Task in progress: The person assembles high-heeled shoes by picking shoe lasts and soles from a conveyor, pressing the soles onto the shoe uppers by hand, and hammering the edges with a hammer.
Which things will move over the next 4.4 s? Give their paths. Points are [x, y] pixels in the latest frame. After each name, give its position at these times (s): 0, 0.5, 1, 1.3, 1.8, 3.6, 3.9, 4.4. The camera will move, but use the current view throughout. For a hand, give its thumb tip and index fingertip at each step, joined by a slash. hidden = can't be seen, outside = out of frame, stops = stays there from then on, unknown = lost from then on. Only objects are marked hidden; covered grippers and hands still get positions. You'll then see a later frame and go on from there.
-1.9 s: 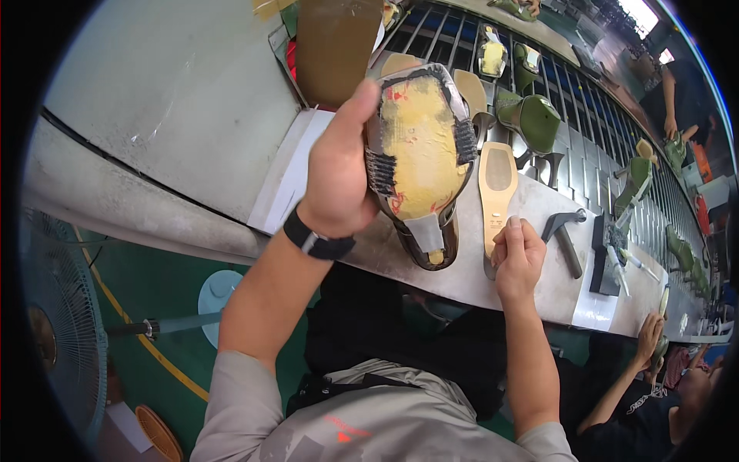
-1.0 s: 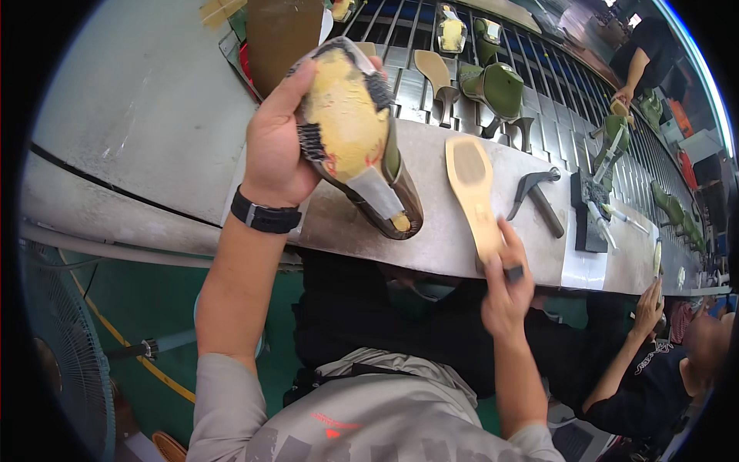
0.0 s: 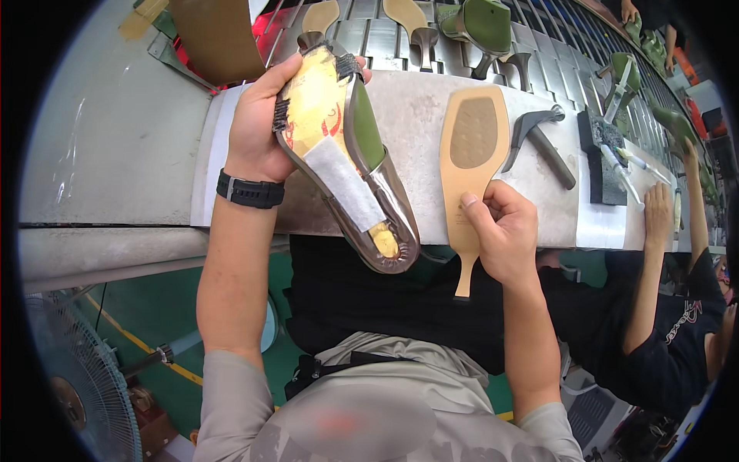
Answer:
shoe upper on green last: [343, 159] [358, 156] [384, 111] [390, 133] [311, 204] [420, 188] [420, 190] [327, 269]
tan sole with metallic high heel: [471, 179] [473, 177] [535, 218] [433, 270] [403, 282] [518, 196] [521, 191] [392, 335]
left hand: [296, 52]/[355, 52] [313, 52]/[356, 60] [335, 7]/outside [372, 149]/[429, 41] [379, 405]/[424, 113] [453, 13]/[511, 31] [490, 137]/[497, 24] [287, 324]/[355, 235]
right hand: [465, 193]/[465, 202] [468, 194]/[469, 203] [529, 252]/[489, 233] [408, 319]/[381, 327] [401, 320]/[394, 342] [539, 193]/[470, 187] [535, 190]/[471, 180] [406, 351]/[412, 356]

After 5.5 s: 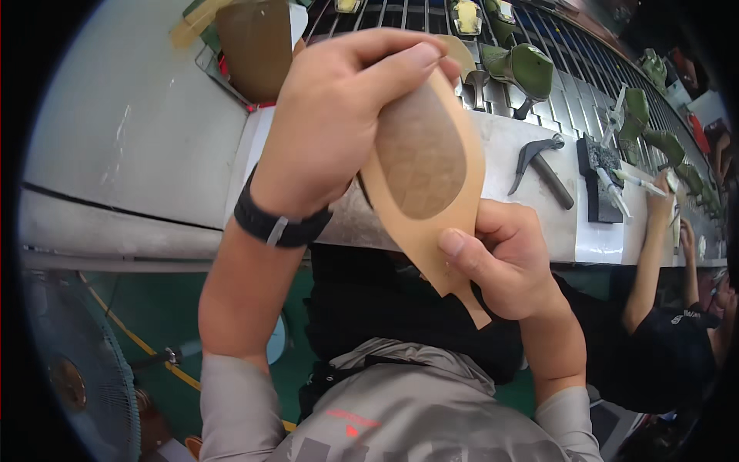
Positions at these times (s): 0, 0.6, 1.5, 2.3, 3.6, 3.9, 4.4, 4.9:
shoe upper on green last: [367, 185] [405, 184] [477, 212] [451, 208] [460, 201] [457, 205] [459, 204] [463, 204]
tan sole with metallic high heel: [430, 185] [450, 166] [483, 181] [474, 220] [488, 193] [489, 197] [494, 200] [495, 187]
left hand: [410, 38]/[430, 39] [451, 34]/[469, 52] [355, 140]/[406, 145] [428, 115]/[479, 155] [492, 109]/[494, 124] [491, 113]/[492, 125] [494, 113]/[488, 130] [499, 115]/[496, 128]
right hand: [454, 213]/[437, 225] [467, 178]/[442, 196] [568, 206]/[550, 185] [479, 210]/[485, 185] [488, 135]/[498, 125] [493, 163]/[503, 131] [466, 162]/[475, 157] [474, 182]/[481, 144]

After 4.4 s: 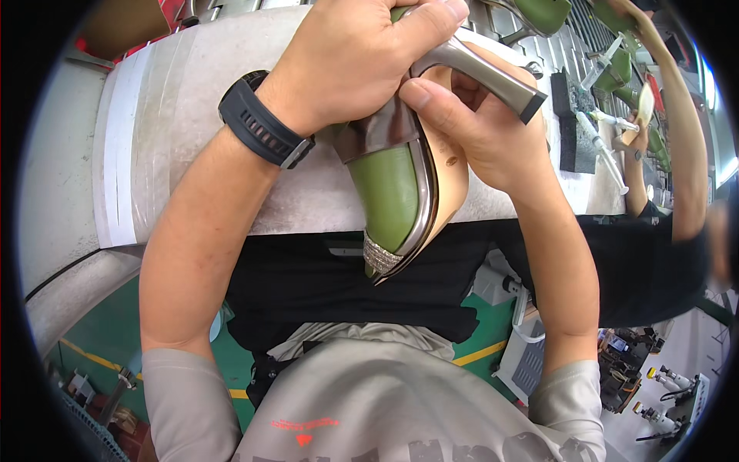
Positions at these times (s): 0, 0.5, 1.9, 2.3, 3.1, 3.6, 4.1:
shoe upper on green last: [387, 162] [395, 160] [312, 155] [305, 166] [314, 151] [338, 122] [345, 116]
tan sole with metallic high heel: [448, 156] [449, 133] [321, 216] [308, 226] [340, 253] [344, 196] [352, 196]
left hand: [461, 13]/[442, 40] [472, 18]/[455, 39] [339, 246]/[284, 140] [344, 247]/[298, 145] [351, 242]/[334, 185] [343, 206]/[327, 119] [342, 204]/[348, 136]
right hand: [401, 92]/[415, 82] [414, 126]/[424, 62] [354, 210]/[351, 112] [324, 218]/[334, 174] [355, 203]/[368, 188] [368, 172]/[364, 100] [368, 174]/[372, 109]

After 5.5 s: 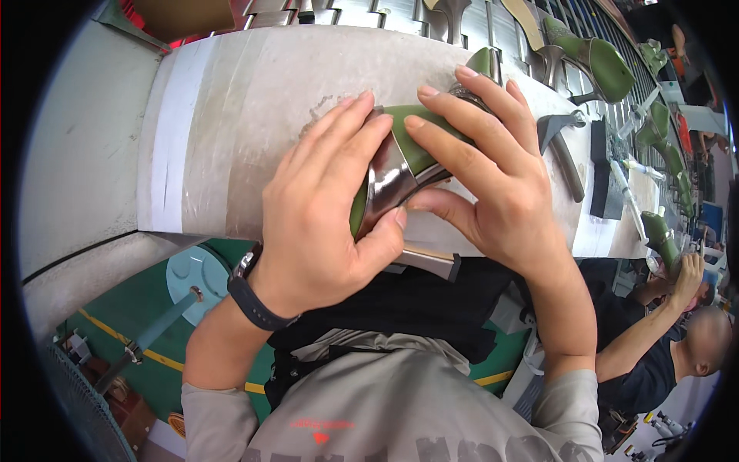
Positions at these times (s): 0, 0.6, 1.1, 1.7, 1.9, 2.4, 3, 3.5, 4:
shoe upper on green last: [404, 156] [426, 137] [443, 149] [433, 144] [446, 146] [439, 159] [453, 151] [457, 156] [460, 154]
tan sole with metallic high heel: [421, 225] [440, 179] [469, 176] [432, 217] [431, 236] [454, 189] [483, 169] [489, 135] [480, 173]
dark cobbler's hammer: [558, 144] [558, 144] [558, 144] [558, 144] [558, 144] [551, 136] [600, 215] [607, 180] [616, 156]
left hand: [379, 206]/[384, 115] [406, 187]/[410, 88] [439, 190]/[469, 88] [455, 186]/[467, 95] [458, 182]/[473, 91] [439, 196]/[471, 99] [472, 162]/[469, 96] [465, 185]/[477, 94] [474, 147]/[466, 93]
right hand: [417, 199]/[415, 122] [549, 152]/[561, 122] [545, 157]/[554, 121] [538, 157]/[554, 122] [545, 156]/[559, 123] [541, 154]/[556, 122] [552, 193]/[559, 157] [551, 178]/[545, 144] [551, 150]/[542, 125]

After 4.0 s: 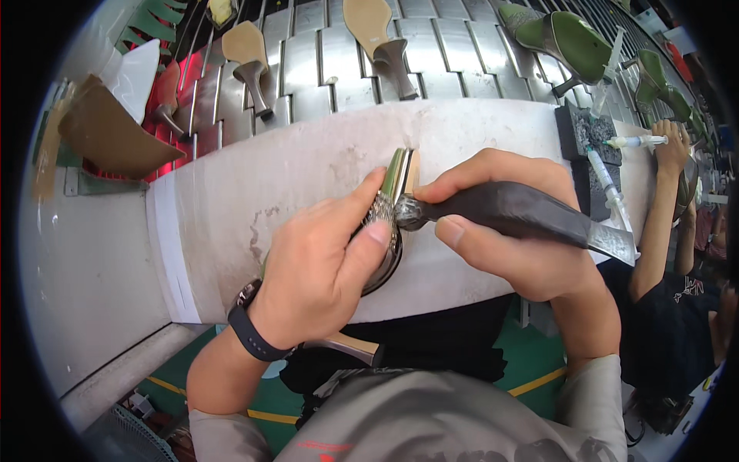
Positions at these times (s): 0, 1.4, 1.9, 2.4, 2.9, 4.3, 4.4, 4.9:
shoe upper on green last: [375, 237] [349, 260] [353, 250] [352, 249] [351, 261] [376, 238] [376, 237] [263, 317]
tan sole with metallic high heel: [398, 248] [340, 318] [326, 325] [344, 313] [361, 302] [396, 249] [399, 245] [323, 318]
dark cobbler's hammer: [514, 214] [372, 370] [367, 366] [350, 378] [386, 377] [507, 234] [511, 185] [500, 215]
left hand: [383, 229]/[375, 169] [325, 238]/[333, 214] [331, 249]/[333, 218] [328, 252]/[330, 221] [319, 233]/[331, 219] [396, 256]/[368, 164] [394, 255]/[368, 163] [363, 352]/[264, 163]
right hand: [445, 220]/[437, 191] [367, 345]/[362, 321] [367, 360]/[367, 331] [357, 358]/[345, 341] [371, 355]/[364, 328] [438, 214]/[436, 188] [440, 156]/[436, 143] [464, 181]/[457, 163]

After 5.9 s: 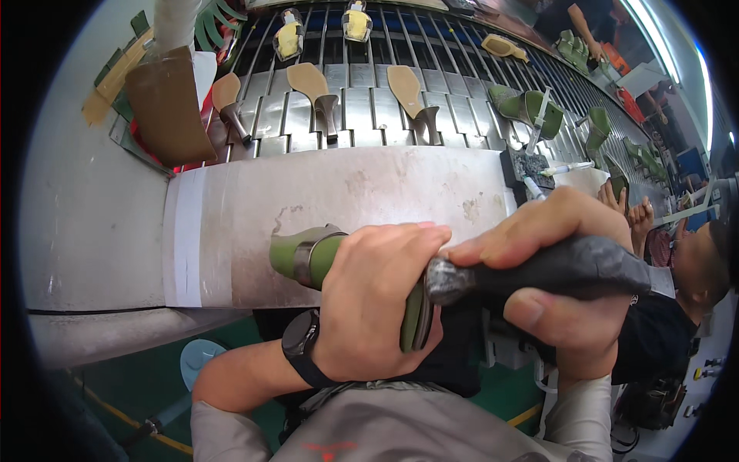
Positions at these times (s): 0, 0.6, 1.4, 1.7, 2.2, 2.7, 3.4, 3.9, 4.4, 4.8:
shoe upper on green last: [341, 266] [307, 250] [309, 248] [306, 249] [315, 251] [330, 265] [331, 265] [313, 250] [303, 251] [297, 251]
tan sole with metallic high heel: [425, 318] [349, 249] [345, 241] [346, 243] [350, 240] [367, 237] [370, 231] [345, 240] [342, 245] [336, 244]
dark cobbler's hammer: [543, 271] [435, 297] [418, 382] [430, 328] [418, 233] [380, 198] [360, 182] [366, 175] [513, 270] [450, 276]
left hand: [426, 293]/[436, 236] [372, 306]/[337, 282] [366, 303]/[338, 280] [358, 300]/[343, 285] [362, 311]/[360, 299] [380, 325]/[382, 312] [381, 329]/[381, 314] [363, 302]/[356, 294] [368, 307]/[338, 285] [364, 301]/[332, 279]
right hand: [501, 321]/[504, 254] [411, 306]/[405, 281] [379, 369]/[371, 352] [398, 345]/[394, 307] [390, 255]/[384, 241] [359, 224]/[353, 211] [339, 207]/[337, 192] [339, 216]/[338, 213] [569, 277]/[532, 230] [470, 275]/[450, 253]

